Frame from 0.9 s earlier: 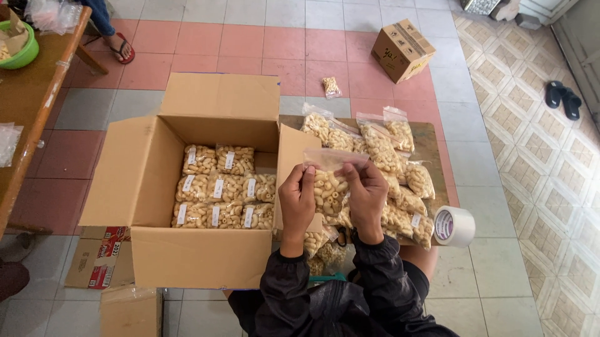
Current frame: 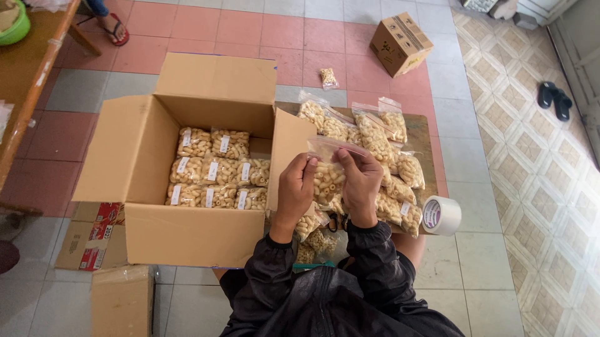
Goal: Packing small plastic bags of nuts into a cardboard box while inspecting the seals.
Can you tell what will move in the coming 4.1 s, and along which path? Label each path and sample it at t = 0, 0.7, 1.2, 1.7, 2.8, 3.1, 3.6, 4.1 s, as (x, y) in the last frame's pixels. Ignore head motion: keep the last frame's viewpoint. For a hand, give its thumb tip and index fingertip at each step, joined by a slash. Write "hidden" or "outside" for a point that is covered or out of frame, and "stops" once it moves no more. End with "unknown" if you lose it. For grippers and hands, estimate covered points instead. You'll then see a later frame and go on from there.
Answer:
clear zip bag of nuts: (330, 176) (325, 169) (318, 171) (312, 173) (295, 166) (297, 161) (277, 165) (280, 154)
left hand: (313, 159)/(321, 161) (307, 154)/(315, 156) (300, 158)/(309, 159) (307, 166)/(305, 164) (271, 144)/(277, 136) (284, 153)/(289, 151) (267, 153)/(273, 144) (257, 162)/(255, 136)
right hand: (341, 153)/(342, 146) (348, 143)/(348, 138) (345, 145)/(338, 143) (333, 143)/(332, 144) (307, 154)/(304, 155) (298, 153)/(305, 130) (272, 187)/(268, 172) (304, 156)/(290, 137)

